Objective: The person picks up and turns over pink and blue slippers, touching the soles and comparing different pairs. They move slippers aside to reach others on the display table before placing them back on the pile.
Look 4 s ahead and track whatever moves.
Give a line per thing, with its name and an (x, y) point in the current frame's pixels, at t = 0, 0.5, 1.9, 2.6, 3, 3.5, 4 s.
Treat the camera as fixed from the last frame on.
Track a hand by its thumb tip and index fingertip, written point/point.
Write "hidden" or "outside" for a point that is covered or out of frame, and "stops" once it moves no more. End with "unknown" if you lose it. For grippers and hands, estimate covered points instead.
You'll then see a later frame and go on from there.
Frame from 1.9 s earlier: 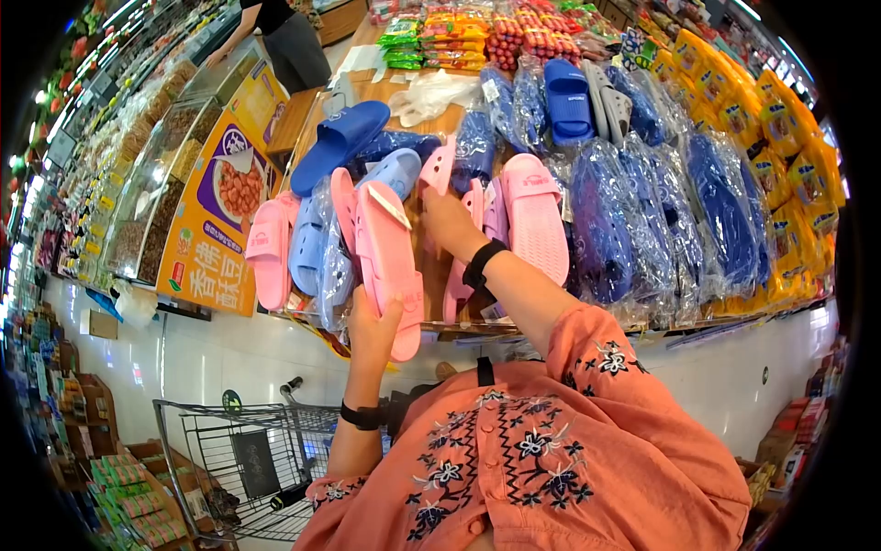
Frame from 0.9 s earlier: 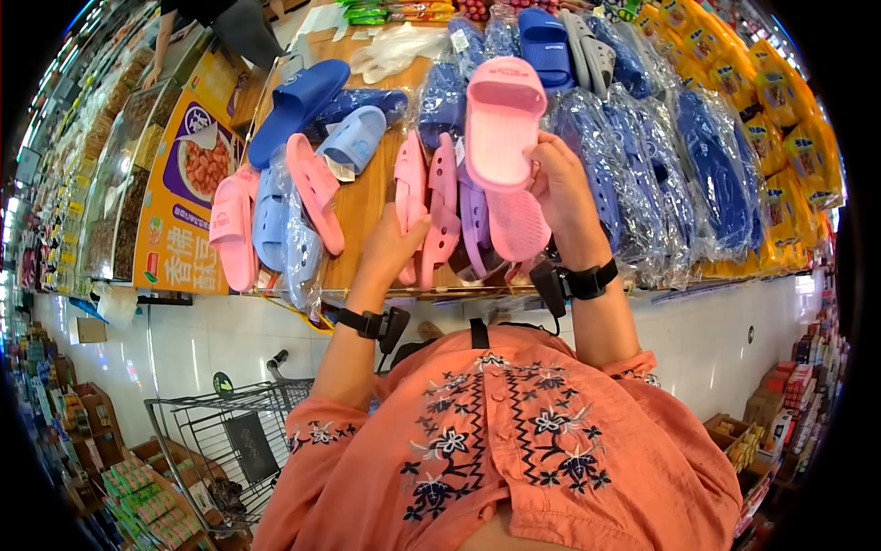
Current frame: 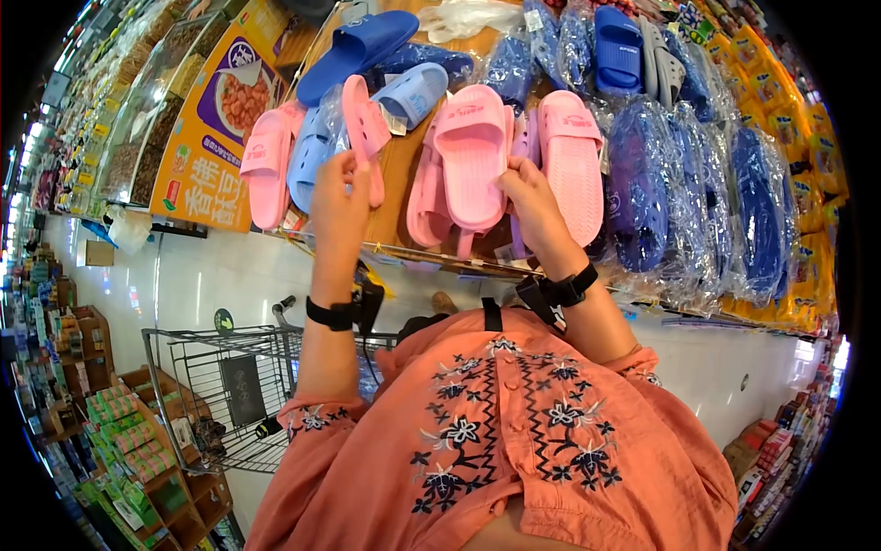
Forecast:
pink SMILE slipper: (474, 157) (473, 166) (477, 165) (493, 163) (493, 153) (486, 144) (496, 145)
pink SMILE slipper: (267, 168) (266, 167) (373, 165) (430, 163) stops
pink SMILE slipper: (290, 121) (290, 121) (290, 121) (286, 135) (257, 133) (211, 144) (284, 140)
left hand: (369, 168)/(355, 159) (271, 169)/(239, 165) (338, 167)/(335, 160) (271, 129)/(264, 128) (233, 137)/(232, 135) (186, 167)/(188, 161) (245, 158)/(248, 149)
right hand: (497, 175)/(493, 164) (494, 184)/(492, 171) (499, 170)/(499, 156) (520, 179)/(515, 169) (520, 181)/(517, 164) (513, 174)/(504, 145) (521, 173)/(514, 145)

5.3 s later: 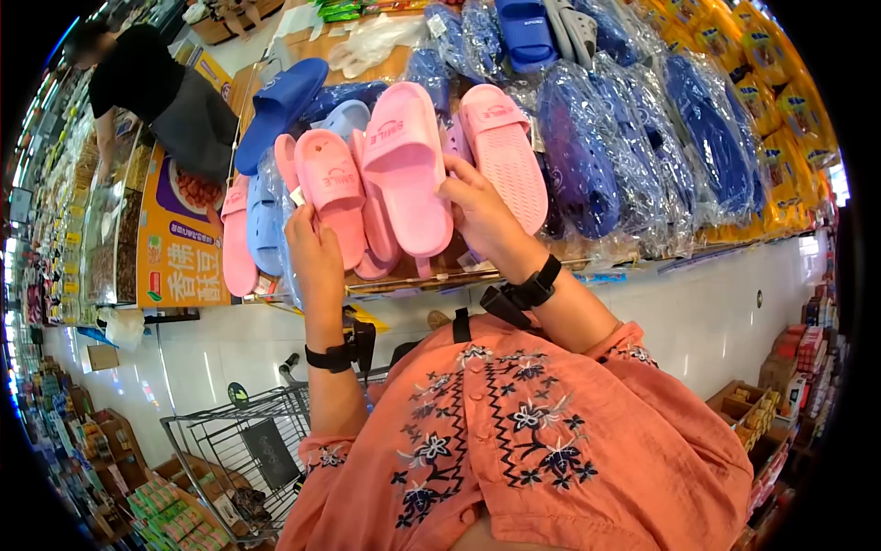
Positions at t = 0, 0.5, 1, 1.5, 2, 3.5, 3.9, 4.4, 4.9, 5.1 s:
pink SMILE slipper: (407, 169) (392, 170) (344, 191) (233, 234) (225, 253) (234, 261) stops
pink textured SMILE slipper: (504, 157) (504, 157) (504, 157) (504, 157) (504, 157) (502, 163) (501, 164) (499, 143) (470, 136) (478, 138)
pink slipper with side holes: (423, 264) (423, 264) (423, 264) (423, 264) (423, 264) (423, 264) (423, 264) (429, 172) hidden hidden
left hand: (323, 227)/(310, 205) (309, 236)/(301, 222) (321, 242)/(318, 218) (226, 281)/(217, 258) (217, 287)/(209, 269) (210, 272)/(203, 261) (479, 208)/(453, 174) (489, 187)/(488, 173) (428, 213)/(453, 165) (434, 228)/(462, 180)
right hand: (438, 187)/(424, 160) (425, 192)/(409, 162) (383, 217)/(364, 192) (432, 173)/(421, 168) (448, 171)/(436, 167) (533, 188)/(546, 160) (545, 184)/(539, 174) (522, 206)/(511, 177) (570, 232)/(568, 197) (583, 246)/(584, 208)

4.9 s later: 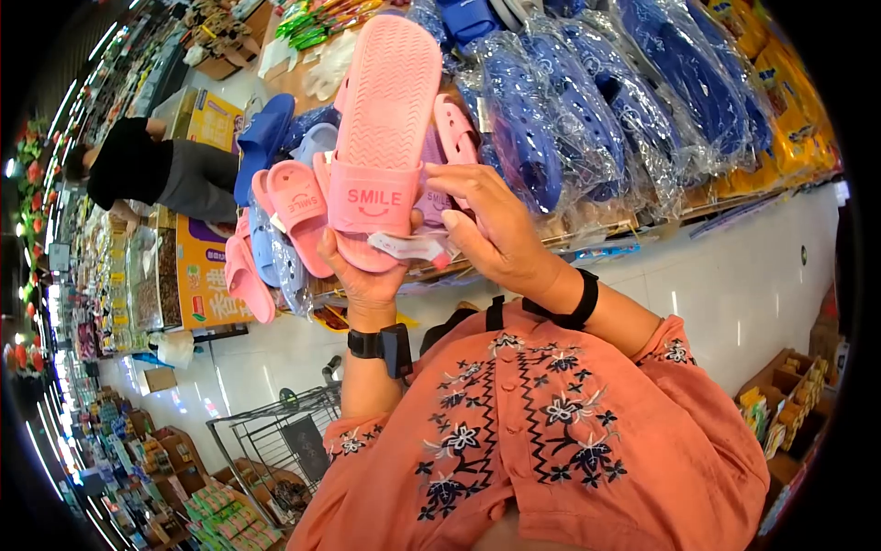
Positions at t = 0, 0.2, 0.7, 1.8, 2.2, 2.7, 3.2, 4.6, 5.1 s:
pink SMILE slipper: (341, 209) (341, 209) (341, 209) (341, 209) (341, 209) (341, 209) (361, 204) (338, 203) (338, 203)
pink SMILE slipper: (301, 216) (301, 216) (301, 216) (301, 216) (301, 216) (301, 216) (318, 187) (304, 206) (304, 206)
pink SMILE slipper: (263, 193) (263, 193) (263, 193) (263, 193) (263, 193) (263, 193) (263, 193) (288, 195) (281, 195)
pink textured SMILE slipper: (384, 142) (393, 141) (403, 149) (434, 152) stops
light blue slipper in plastic wrap: (289, 269) (289, 269) (289, 269) (289, 269) (289, 269) (289, 269) (289, 269) (282, 220) (288, 244)
left hand: (322, 228)/(362, 176) (329, 239)/(372, 186) (343, 254)/(384, 194) (458, 206)/(424, 178) (429, 239)/(399, 218) (309, 247)/(272, 244) (327, 227)/(302, 199) (297, 242)/(277, 231) (270, 240)/(249, 241)
right hand: (450, 218)/(438, 183) (464, 230)/(453, 191) (484, 243)/(475, 204) (484, 238)/(475, 209) (475, 247)/(466, 226) (426, 240)/(419, 227) (375, 225)/(367, 208) (346, 231)/(341, 217) (348, 225)/(343, 211)

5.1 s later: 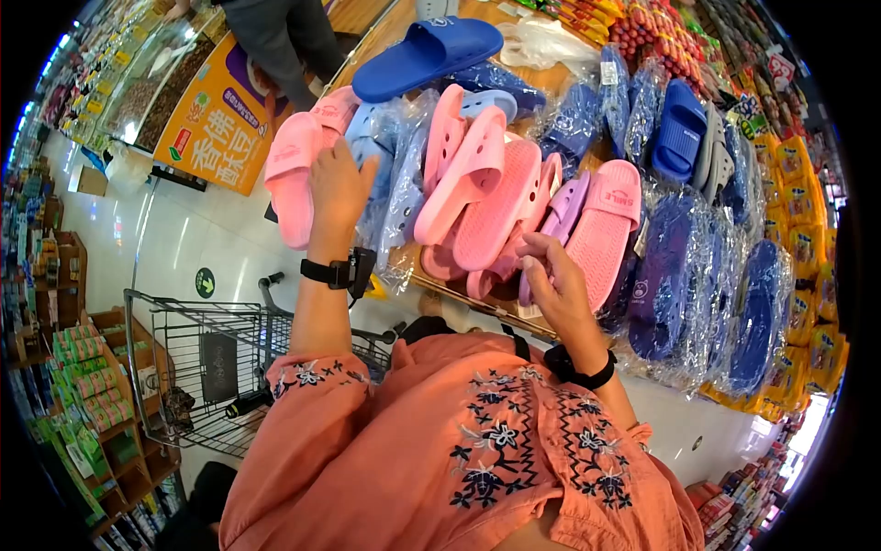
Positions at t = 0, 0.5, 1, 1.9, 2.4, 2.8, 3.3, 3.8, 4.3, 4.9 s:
pink SMILE slipper: (292, 179) (292, 179) (292, 179) (255, 180) (249, 163) (320, 141) (390, 165) (390, 165) (390, 165) hidden
pink SMILE slipper: (500, 204) (500, 204) (500, 204) (500, 204) (500, 204) (500, 204) (500, 204) (507, 198) (422, 118) (353, 137)
pink SMILE slipper: (463, 175) (463, 175) (463, 175) (463, 175) (463, 175) (463, 175) (463, 175) (481, 165) (369, 89) (310, 118)
left hand: (373, 163)/(342, 142) (377, 177)/(349, 146) (383, 210)/(377, 187) (274, 197)/(223, 190) (276, 190)/(215, 175) (322, 176)/(275, 141) (446, 211)/(428, 161) (493, 253)/(497, 199) (385, 188)/(370, 157) (330, 183)/(316, 159)
right hand: (528, 260)/(527, 237) (518, 256)/(514, 234) (498, 238)/(498, 210) (500, 242)/(500, 217) (505, 238)/(504, 215) (526, 252)/(521, 239) (525, 245)/(519, 224) (518, 234)/(503, 220) (531, 252)/(517, 238) (479, 213)/(472, 182)

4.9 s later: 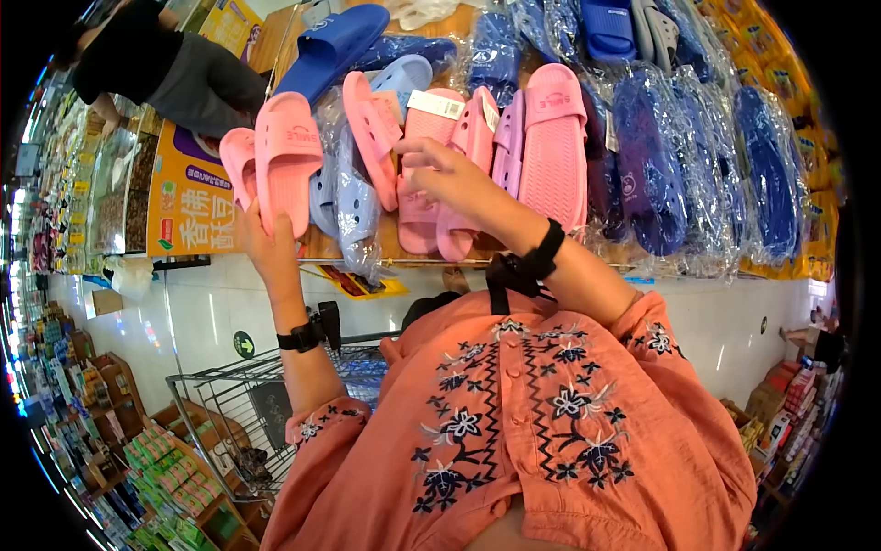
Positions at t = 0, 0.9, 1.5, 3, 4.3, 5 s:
pink textured slipper with white tag: (424, 172) (424, 172) (424, 172) (431, 129) (507, 154) (457, 155)
pink SMILE slipper: (241, 165) (242, 181) stops
pink SMILE slipper: (372, 138) (445, 92) (501, 126) (526, 131) (499, 124) (413, 129)
left hand: (280, 211)/(261, 197) (281, 212)/(247, 198) (338, 200)/(319, 179) (437, 177)/(395, 150) (492, 243)/(453, 191) (229, 228)/(224, 227)
right hand: (410, 178)/(398, 152) (504, 77)/(466, 54) (545, 117)/(518, 92) (537, 131)/(510, 108) (575, 124)/(512, 103) (476, 121)/(451, 123)

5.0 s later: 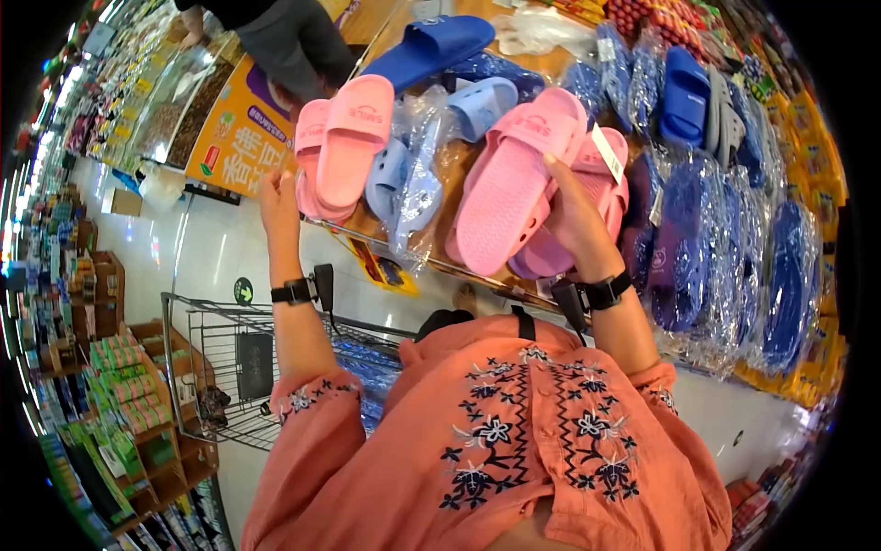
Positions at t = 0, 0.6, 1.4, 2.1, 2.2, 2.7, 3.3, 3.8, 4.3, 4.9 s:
pink SMILE slipper: hidden hidden (327, 147) (364, 148) (361, 152) (291, 168) (320, 167) (324, 171) (346, 160) (422, 179)
pink SMILE slipper: (352, 141) (386, 140) (357, 144) stops
pink SMILE slipper: (314, 149) (335, 129) (354, 160) stops
pink SMILE slipper: (496, 145) (478, 145) (456, 142) stops
left hand: (287, 172)/(280, 170) (350, 163)/(330, 142) (345, 178)/(298, 157) (376, 197)/(356, 170) (379, 198)/(357, 171) (299, 191)/(301, 185) (285, 195)/(333, 168) (288, 197)/(339, 170) (329, 199)/(355, 176) (320, 171)/(287, 156)
right hand: (549, 157)/(525, 152) (546, 162)/(537, 162) (529, 165)/(540, 124) (411, 200)/(398, 163) (408, 206)/(396, 170) (404, 207)/(397, 175) (410, 211)/(404, 186) (413, 209)/(408, 186) (399, 194)/(406, 164) (416, 179)/(413, 163)

